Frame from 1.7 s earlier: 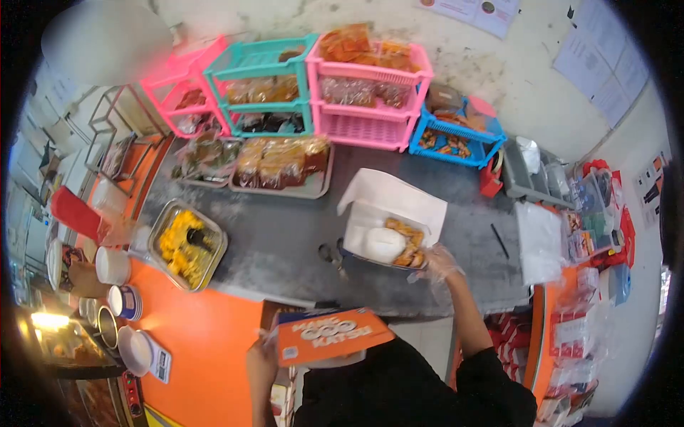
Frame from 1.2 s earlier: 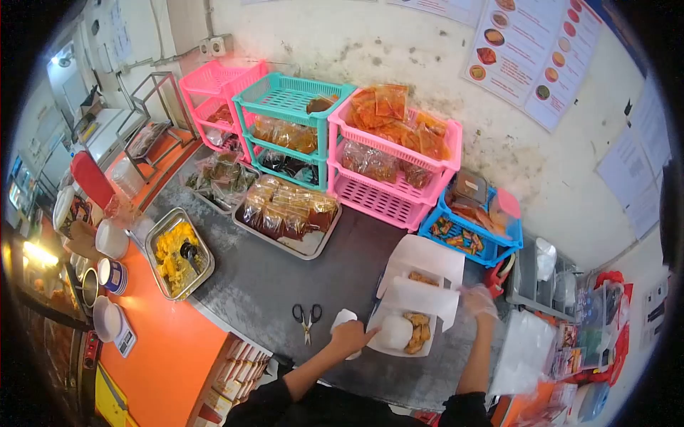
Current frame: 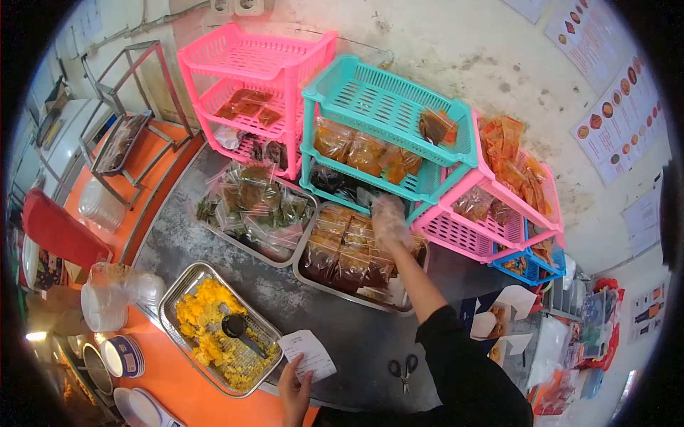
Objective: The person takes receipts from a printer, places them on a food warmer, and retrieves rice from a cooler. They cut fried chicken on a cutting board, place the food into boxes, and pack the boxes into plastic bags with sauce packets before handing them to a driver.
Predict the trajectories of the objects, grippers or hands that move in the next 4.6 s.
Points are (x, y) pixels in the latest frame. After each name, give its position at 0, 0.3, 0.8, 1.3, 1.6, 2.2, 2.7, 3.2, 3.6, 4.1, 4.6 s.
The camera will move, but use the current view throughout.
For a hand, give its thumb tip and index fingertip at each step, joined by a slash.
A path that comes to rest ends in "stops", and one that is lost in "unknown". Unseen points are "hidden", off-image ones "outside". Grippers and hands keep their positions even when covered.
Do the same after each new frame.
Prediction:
white label sheet: (307, 355) (311, 357) (311, 363) (422, 299) (442, 320) (465, 346) (521, 338) (459, 381) (435, 398) hidden hidden
dark sauce packet: hidden hidden (370, 202) (451, 362) (500, 369) (472, 362) (468, 359) stops
dark sauce packet: hidden hidden hidden (421, 364) (460, 374) (464, 383) (530, 369) (494, 312) (495, 323) hidden hidden
left hand: (313, 375)/(302, 357) (315, 378)/(306, 359) (312, 379)/(305, 362) (405, 380)/(420, 331) (473, 360)/(478, 343) (482, 383)/(479, 359) (544, 382)/(539, 350) (468, 390)/(460, 374) (433, 406)/(436, 395) (465, 396)/(466, 384) unknown
right hand: (375, 205)/(379, 204) (381, 193)/(382, 193) (379, 204)/(380, 201) (470, 365)/(459, 360) (545, 367)/(520, 363) (489, 365)/(481, 363) (539, 366)/(533, 360) (511, 311)/(508, 311) (491, 389)/(492, 386) (486, 376)/(483, 370) outside

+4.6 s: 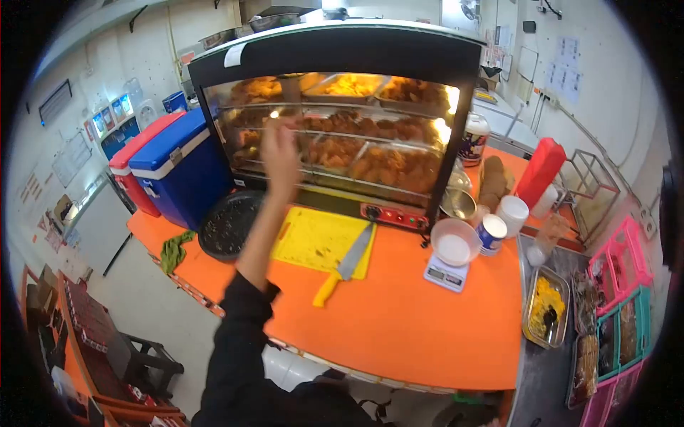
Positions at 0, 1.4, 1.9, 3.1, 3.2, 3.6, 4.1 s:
yellow-handled knife: (344, 267) (344, 267) (344, 267) (336, 275) (362, 298) hidden hidden

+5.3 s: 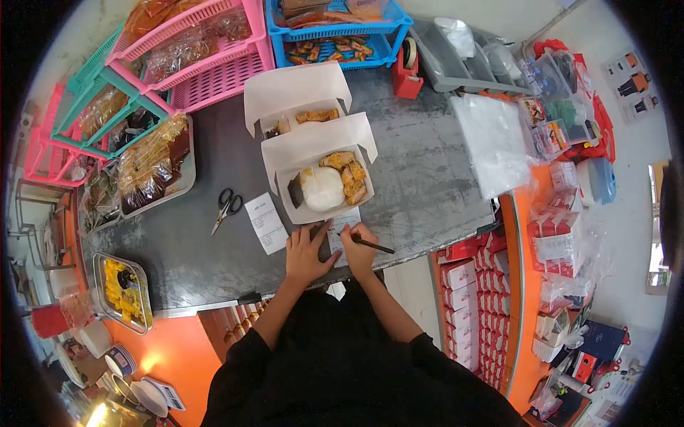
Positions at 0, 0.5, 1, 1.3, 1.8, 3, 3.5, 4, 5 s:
white label sheet: (266, 223) (266, 223) (266, 223) (266, 223) (273, 229) (405, 234) (414, 217) (381, 234) (372, 214)
black pen: (371, 244) (378, 251) (370, 252) (386, 252) (387, 199) stops
small white order sticker: hidden hidden hidden hidden hidden hidden (383, 289) (351, 300) (347, 306)
left hand: (337, 253)/(328, 223) (337, 254)/(328, 222) (337, 256)/(327, 222) (328, 257)/(319, 228) (264, 234)/(237, 218) (395, 219)/(357, 186) (414, 227)/(374, 184) (401, 250)/(332, 192) (387, 255)/(392, 239)
right hand: (347, 226)/(352, 238) (352, 229)/(356, 239) (349, 233)/(353, 241) (367, 230)/(369, 237) (326, 244)/(328, 240) (449, 248)/(454, 242) (440, 248)/(444, 231) (412, 250)/(408, 238) (384, 306)/(374, 302)

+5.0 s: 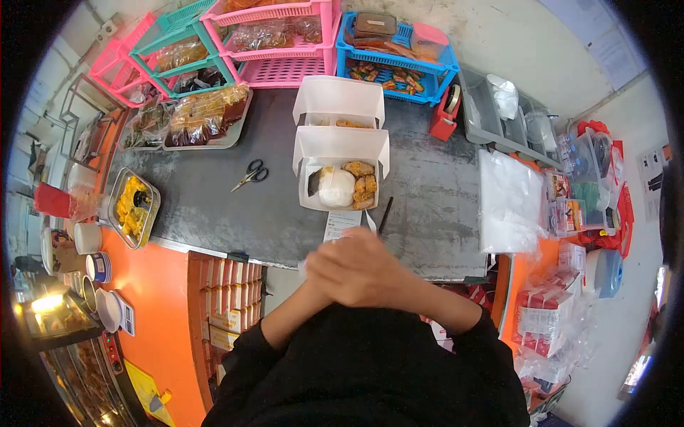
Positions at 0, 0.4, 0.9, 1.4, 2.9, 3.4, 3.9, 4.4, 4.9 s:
white label sheet: (370, 222) (376, 223) (383, 229) (489, 269) (449, 199) stops
small white order sticker: (310, 270) (309, 273) (362, 257) (455, 220) (508, 272) hidden hidden hidden hidden
small white order sticker: hidden hidden hidden (436, 209) (507, 263) hidden hidden hidden hidden
left hand: (365, 254)/(374, 241) (354, 247)/(362, 221) (410, 245)/(416, 219) (468, 226)/(474, 215) (513, 277)/(521, 265) unknown
right hand: (337, 274)/(329, 265) (389, 217)/(391, 204) (420, 244)/(426, 233) (513, 280)/(509, 280) (550, 371)/(548, 371) (565, 338)/(569, 327) (564, 338)/(576, 317) stops

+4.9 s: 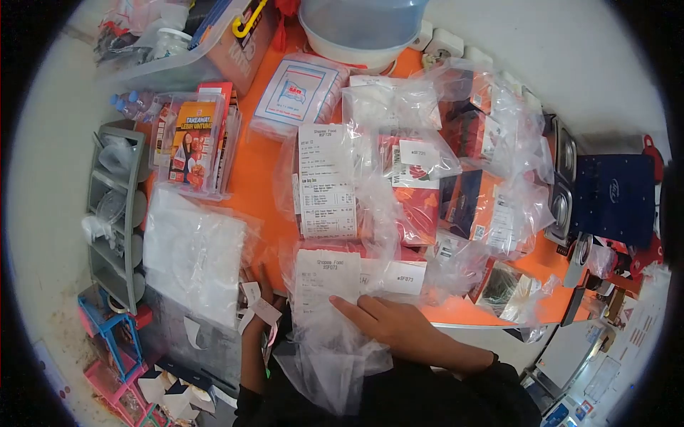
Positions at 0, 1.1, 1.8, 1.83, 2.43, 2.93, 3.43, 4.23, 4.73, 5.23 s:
plastic bag of red boxes with receipt: (353, 283) (360, 295) hidden hidden hidden hidden hidden hidden hidden hidden
small white order sticker: hidden hidden hidden hidden hidden hidden (200, 419) outside (219, 420) (221, 413)
small white order sticker: hidden hidden hidden hidden hidden hidden outside outside outside (222, 420)
right hand: (368, 330)/(335, 300) (376, 306)/(373, 299) unknown

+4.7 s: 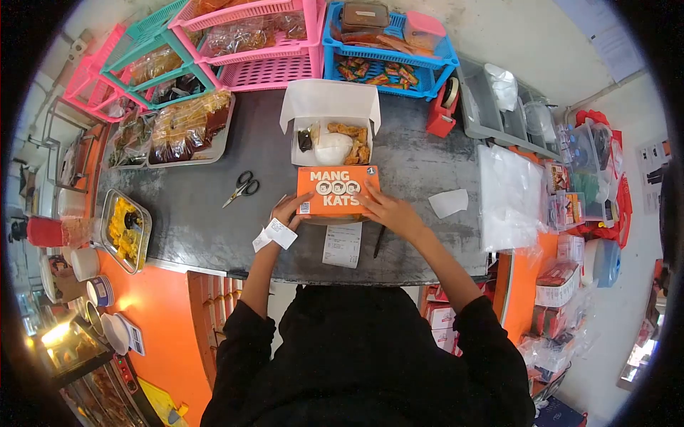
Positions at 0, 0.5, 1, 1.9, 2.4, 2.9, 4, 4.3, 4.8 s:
orange Mang Katsu meal box: (331, 142) (331, 142) (331, 142) (331, 142) (331, 142) (331, 142) (341, 134) (345, 189) (347, 192)
small white order sticker: (281, 233) (312, 238) (310, 234) (363, 235) hidden hidden hidden hidden hidden
small white order sticker: (262, 241) (287, 238) (286, 236) (292, 236) (284, 233) (289, 237) (251, 187) (252, 243) (278, 247)
small white order number sticker: hidden (314, 210) (308, 208) (308, 208) (307, 205) (310, 211) (263, 143) hidden hidden
left hand: (311, 218)/(308, 193) (338, 222)/(353, 206) (340, 222)/(340, 216) (341, 222)/(343, 211) (334, 219)/(339, 198) (337, 218)/(337, 200) (292, 140)/(284, 148) (299, 191)/(291, 185) (296, 189)/(289, 164)
right hand: (365, 221)/(357, 195) (354, 245)/(361, 225) (316, 236)/(321, 246) (372, 237)/(383, 231) (347, 222)/(362, 213) (345, 213)/(371, 192) (390, 139)/(392, 150) (397, 193)/(398, 194) (393, 181)/(392, 161)

